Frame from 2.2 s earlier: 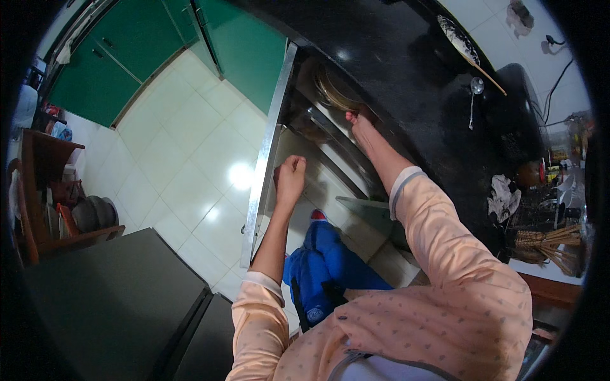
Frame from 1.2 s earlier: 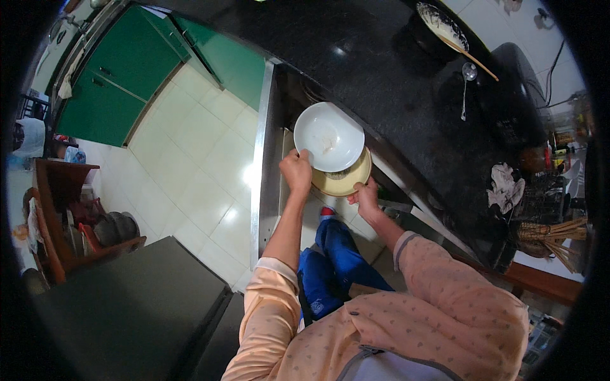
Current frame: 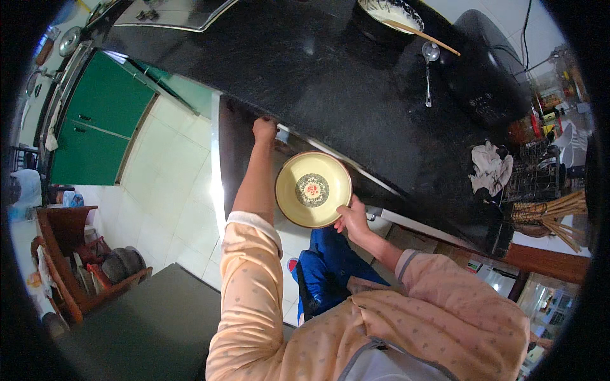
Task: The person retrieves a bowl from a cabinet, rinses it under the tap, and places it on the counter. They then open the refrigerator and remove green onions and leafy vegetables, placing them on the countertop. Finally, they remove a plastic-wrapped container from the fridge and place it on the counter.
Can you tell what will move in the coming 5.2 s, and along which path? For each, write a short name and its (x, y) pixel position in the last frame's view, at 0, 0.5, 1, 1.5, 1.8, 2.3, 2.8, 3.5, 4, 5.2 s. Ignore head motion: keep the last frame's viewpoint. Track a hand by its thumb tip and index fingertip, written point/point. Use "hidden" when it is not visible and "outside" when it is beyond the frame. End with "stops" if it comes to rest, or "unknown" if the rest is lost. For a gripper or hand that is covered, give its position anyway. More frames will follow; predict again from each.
yellow patterned enamel bowl: (314, 190) (321, 206) (338, 176) (320, 123) (209, 97) (85, 121) (50, 130) (42, 128) (49, 113) (45, 120)
green cabinet door with metal edge: (232, 167) (241, 182) (265, 156) (304, 176) (302, 146) stops
chrome faucet handle: hidden hidden hidden hidden hidden hidden (49, 74) (49, 74) (60, 65) (56, 67)
white dishcloth: (51, 139) (51, 139) (51, 139) (51, 139) (51, 139) (51, 139) (51, 139) (51, 139) (51, 139) (51, 122)
left hand: (277, 113)/(275, 118) (237, 241)/(223, 234) (330, 220)/(303, 211) (356, 215)/(342, 188) (179, 154)/(208, 140) (69, 147)/(79, 138) (48, 150)/(53, 147) (38, 142)/(41, 140) (44, 125)/(47, 124) (43, 125)/(40, 126)
right hand: (339, 208)/(339, 198) (356, 236)/(355, 220) (378, 209)/(375, 198) (364, 153)/(361, 139) (249, 108)/(253, 99) (100, 117)/(108, 112) (52, 115)/(61, 115) (59, 79)/(62, 78) (65, 63)/(68, 58) (58, 119)/(55, 124)

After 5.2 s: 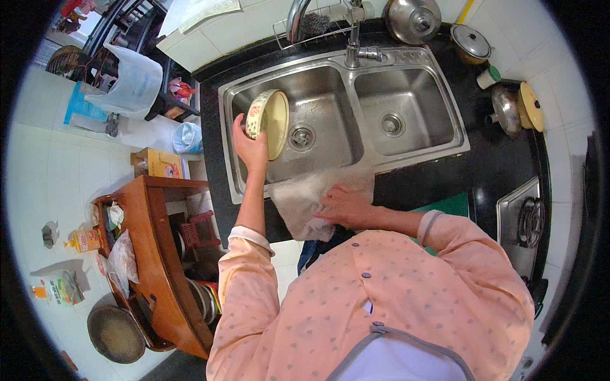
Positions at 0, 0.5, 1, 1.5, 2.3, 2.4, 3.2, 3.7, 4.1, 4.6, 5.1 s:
yellow patterned enamel bowl: (268, 125) (238, 148) (271, 161) (446, 276) (456, 358) (454, 365) (471, 363) (482, 353) stops
white dishcloth: (315, 200) (291, 201) (301, 206) (306, 208) stops
left hand: (260, 132)/(243, 117) (241, 153)/(219, 133) (253, 152)/(229, 140) (412, 247)/(412, 237) (452, 341)/(453, 337) (450, 349)/(451, 346) (467, 352)/(467, 350) (474, 345)/(476, 341) (476, 342)/(475, 337) (475, 347)/(471, 342) outside/(446, 375)
right hand: (335, 215)/(321, 212) (287, 217)/(278, 205) (334, 216)/(335, 200) (450, 282)/(454, 260) (444, 361)/(448, 358) (441, 368)/(445, 365) (461, 367)/(461, 364) (475, 360)/(475, 356) (488, 352)/(488, 349) (482, 354)/(482, 348) outside

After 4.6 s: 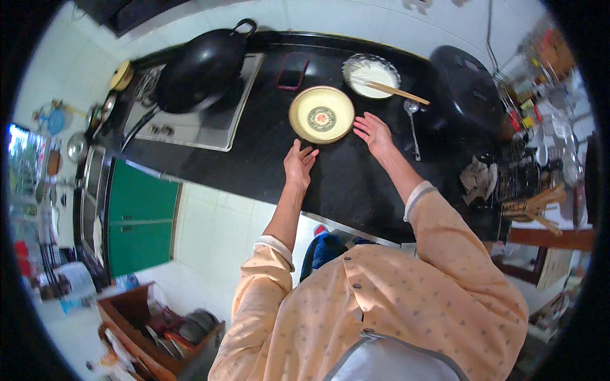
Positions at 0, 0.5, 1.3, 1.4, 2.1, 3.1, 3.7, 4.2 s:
dark refrigerator door: hidden outside outside outside outside outside outside (171, 358)
left hand: (295, 140)/(301, 142) (275, 245)/(286, 218) outside outside outside outside outside outside
right hand: (366, 116)/(365, 112) (322, 269)/(305, 260) outside outside outside outside outside (180, 339)/(170, 323)

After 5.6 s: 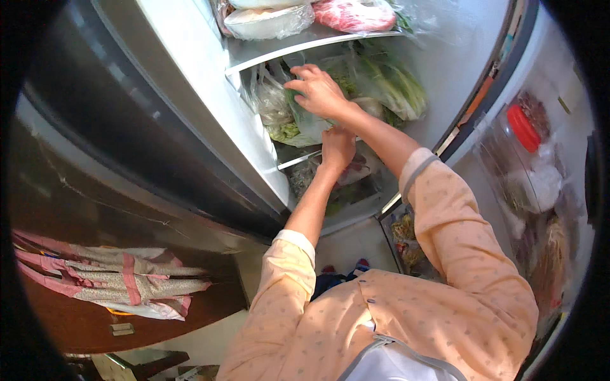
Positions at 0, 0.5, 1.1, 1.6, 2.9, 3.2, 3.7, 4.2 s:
bunch of green onions: hidden (302, 73) (302, 73) (300, 80) (313, 65) (320, 64) (337, 52) (346, 49)
clear plastic bag of vegetables: (310, 114) (316, 109) (318, 110) (315, 112) (321, 113) (321, 113) (320, 108) (321, 108)
left hand: (350, 131)/(348, 131) (306, 94)/(301, 91) (323, 113)/(317, 100) (323, 110)/(316, 100) (314, 89)/(309, 78) (316, 87)/(307, 67) (318, 79)/(290, 60) (325, 84)/(310, 62)
right hand: (302, 98)/(293, 90) (341, 77)/(327, 63) (295, 54)/(294, 50) (297, 53)/(298, 52) (307, 67)/(313, 68) (316, 72)/(316, 71) (340, 50)/(340, 48) (361, 49)/(357, 47)

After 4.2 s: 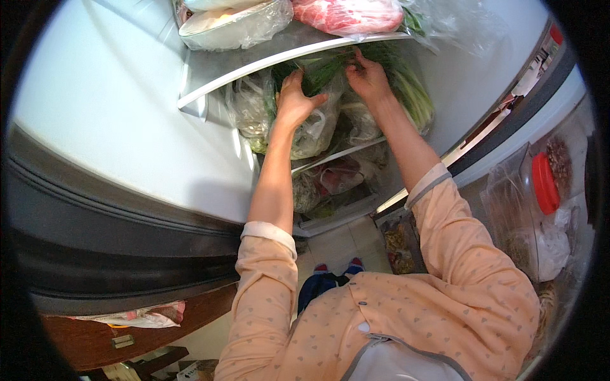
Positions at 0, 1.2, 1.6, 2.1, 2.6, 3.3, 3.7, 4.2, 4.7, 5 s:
bunch of green onions: (338, 65) (383, 135) (365, 149) (395, 278) outside outside outside stops
clear plastic bag of vegetables: (310, 122) (302, 116) (300, 114) (279, 119) stops
left hand: (315, 93)/(297, 66) (285, 94)/(276, 82) (284, 90)/(280, 82) (370, 242)/(377, 225) (440, 380)/(435, 380) outside outside outside stops
right hand: (359, 50)/(355, 48) (417, 116)/(412, 107) (401, 123)/(392, 114) (406, 245)/(402, 236) outside/(454, 377) outside outside outside outside outside

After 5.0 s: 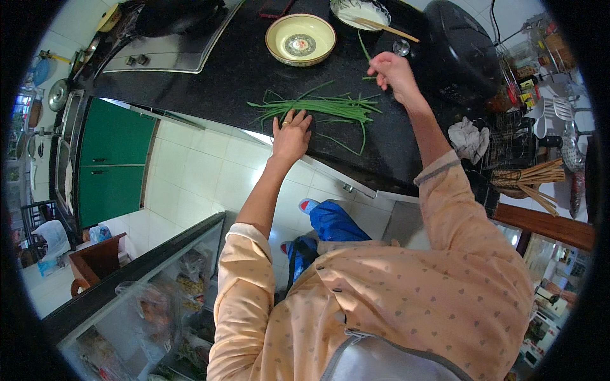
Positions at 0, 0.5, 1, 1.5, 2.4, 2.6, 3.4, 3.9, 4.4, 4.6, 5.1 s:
bunch of green onions: (319, 108) (315, 109) (327, 113) (322, 116) (314, 117) (323, 119) (294, 122) (294, 122) hidden hidden hidden
loose green onion stalk: (365, 51) (350, 87) (343, 78) (352, 74) (331, 79) (337, 88) hidden hidden hidden hidden hidden
wilted green onion pieces: hidden hidden hidden (305, 94) (230, 81) (230, 81) (230, 81) (230, 81) hidden hidden hidden
left hand: (307, 134)/(310, 117) (331, 130)/(338, 112) (334, 108)/(332, 95) (299, 102)/(296, 101) (255, 108)/(248, 89) (304, 126)/(308, 108) (282, 136)/(283, 121) (179, 289)/(171, 289) outside outside outside
right hand: (369, 66)/(370, 69) (352, 90)/(355, 89) (359, 81)/(359, 84) (358, 80)/(356, 78) (330, 84)/(332, 78) (353, 110)/(357, 106) (289, 113)/(284, 109) (177, 288)/(173, 286) outside outside outside

